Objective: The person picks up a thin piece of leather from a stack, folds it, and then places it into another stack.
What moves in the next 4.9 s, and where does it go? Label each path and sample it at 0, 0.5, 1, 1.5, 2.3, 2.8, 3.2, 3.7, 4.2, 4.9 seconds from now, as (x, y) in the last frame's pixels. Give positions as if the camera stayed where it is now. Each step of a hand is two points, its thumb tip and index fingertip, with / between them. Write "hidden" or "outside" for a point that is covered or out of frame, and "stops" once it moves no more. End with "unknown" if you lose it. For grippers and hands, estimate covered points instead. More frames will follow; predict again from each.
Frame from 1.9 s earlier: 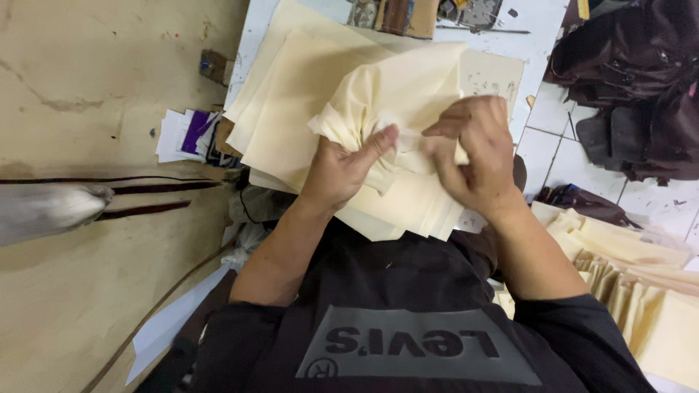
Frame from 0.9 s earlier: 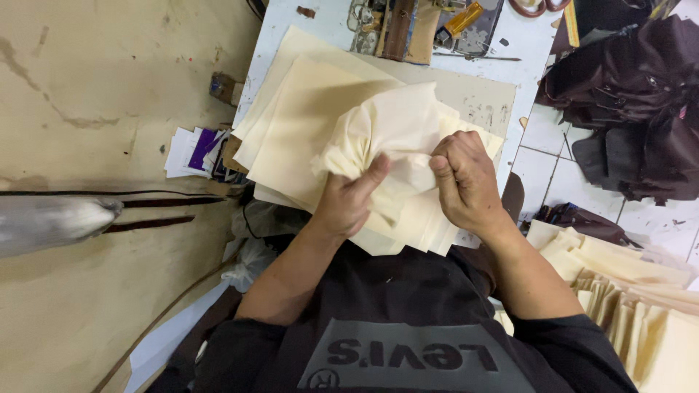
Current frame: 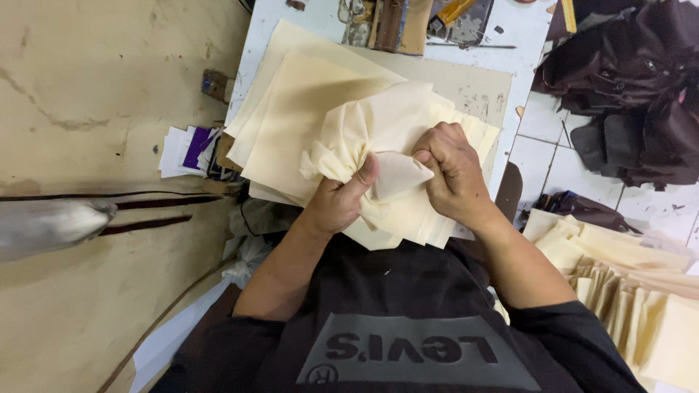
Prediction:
thin cream leather piece: (374, 140) (387, 98) (405, 122) (390, 81) (391, 159) (366, 146) (426, 150) (435, 148) (380, 133) (384, 128)
left hand: (365, 159)/(377, 136) (306, 132)/(298, 116) (323, 167)/(322, 157) (238, 93)/(238, 98) (289, 166)/(303, 158) (255, 117)/(268, 126) (361, 99)/(304, 51) (503, 63)/(477, 41) (420, 146)/(404, 97) (313, 171)/(285, 136)
right hand: (417, 151)/(417, 165) (497, 109)/(493, 113) (514, 53)/(542, 54) (578, 90)/(577, 82) (506, 88)/(509, 95) (460, 141)/(471, 125) (490, 172)/(498, 168) (488, 179)/(500, 204) (391, 132)/(393, 92) (455, 144)/(486, 102)

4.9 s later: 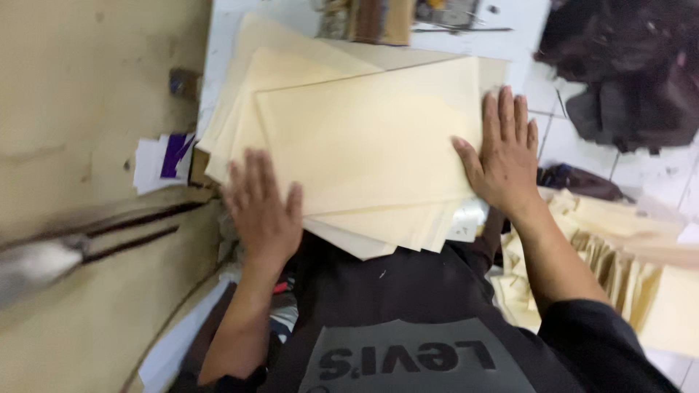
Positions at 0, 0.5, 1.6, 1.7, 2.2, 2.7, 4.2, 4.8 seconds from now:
thin cream leather piece: (374, 138) (404, 133) (375, 146) (375, 146) (375, 146) (383, 141) outside (681, 305)
left hand: (301, 185)/(267, 151) (461, 185)/(457, 140) (457, 190)/(437, 154) (443, 191)/(422, 136) (390, 165)/(403, 146) (370, 183)/(343, 123) (414, 161)/(408, 119) (451, 174)/(440, 151)
right hand: (451, 144)/(482, 95) (488, 91)/(511, 74) (420, 125)/(409, 121) (388, 168)/(382, 135) (431, 251)/(458, 189) (462, 111)/(488, 91) outside (643, 254)/(665, 250)

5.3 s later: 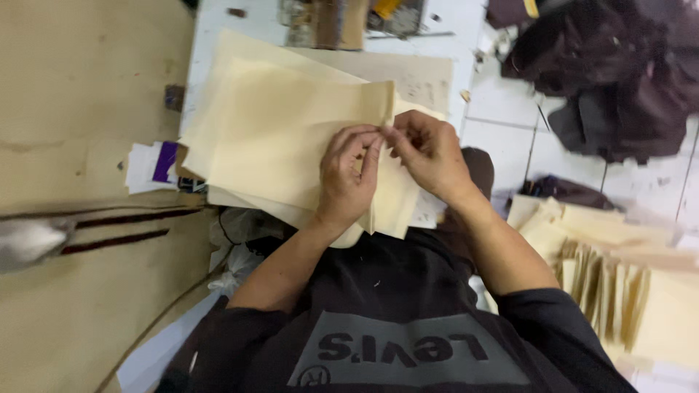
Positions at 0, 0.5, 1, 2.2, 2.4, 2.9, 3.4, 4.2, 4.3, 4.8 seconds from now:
thin cream leather piece: (306, 142) (306, 130) (297, 127) (342, 87) (336, 106) (350, 108) (338, 114) (365, 117) (373, 120) (366, 111)
left hand: (378, 140)/(381, 140) (311, 101)/(318, 111) (315, 117)/(323, 118) (275, 97)/(278, 87) (309, 134)/(308, 137) (319, 144)/(309, 120) (277, 111)/(274, 111) (314, 123)/(306, 112) (330, 142)/(319, 122) (323, 119)/(316, 95)
right hand: (387, 131)/(388, 129) (336, 104)/(339, 113) (328, 117)/(329, 117) (362, 101)/(359, 98) (386, 81)/(386, 84) (407, 106)/(407, 113) (372, 129)/(364, 128) (354, 110)/(351, 115) (375, 96)/(367, 101) (373, 103)/(375, 105)

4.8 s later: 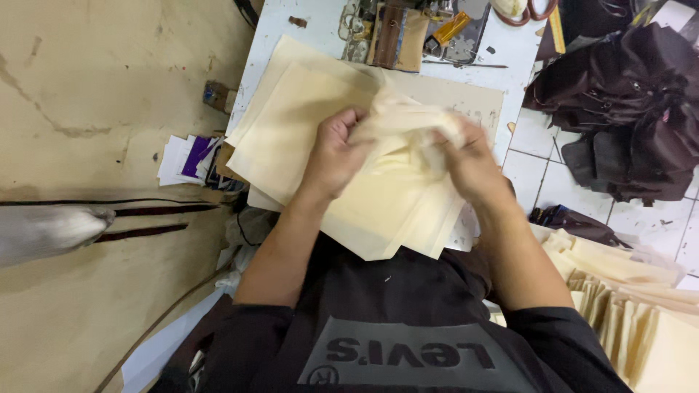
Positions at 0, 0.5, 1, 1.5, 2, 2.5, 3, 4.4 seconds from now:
thin cream leather piece: (406, 131) (413, 133) (421, 144) (425, 143) (414, 139) (410, 149) (406, 145) (410, 148)
left hand: (381, 139)/(377, 116) (404, 150)/(399, 127) (400, 144)/(400, 128) (416, 155)/(417, 129) (407, 145)/(401, 108) (413, 156)/(412, 132) (404, 143)/(407, 129) (419, 171)/(413, 133)
right hand: (434, 130)/(435, 132) (429, 140)/(432, 134) (446, 132)/(442, 127) (432, 120)/(441, 121) (438, 121)/(453, 93) (429, 140)/(428, 156) (430, 136)/(428, 152) (432, 136)/(432, 151)

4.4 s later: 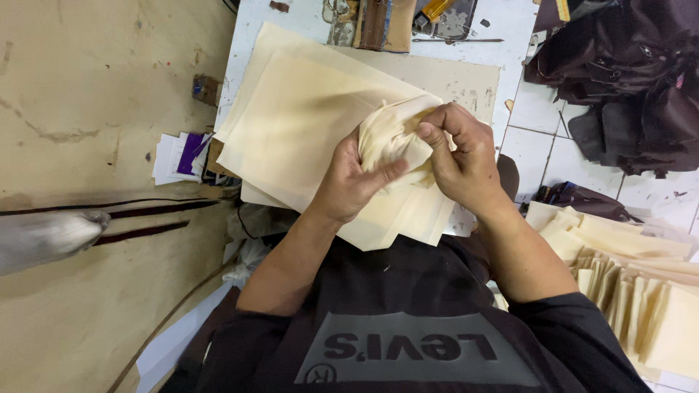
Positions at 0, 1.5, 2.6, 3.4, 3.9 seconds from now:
thin cream leather piece: (399, 136) (403, 136) (408, 128) (401, 150) (384, 138)
left hand: (409, 160)/(401, 120) (403, 161)/(386, 127) (378, 133)/(383, 120) (401, 150)/(394, 129) (383, 141)/(383, 117)
right hand: (421, 122)/(421, 137) (448, 92)/(434, 105) (426, 147)/(444, 88) (423, 112)/(424, 120) (402, 134)/(407, 127)

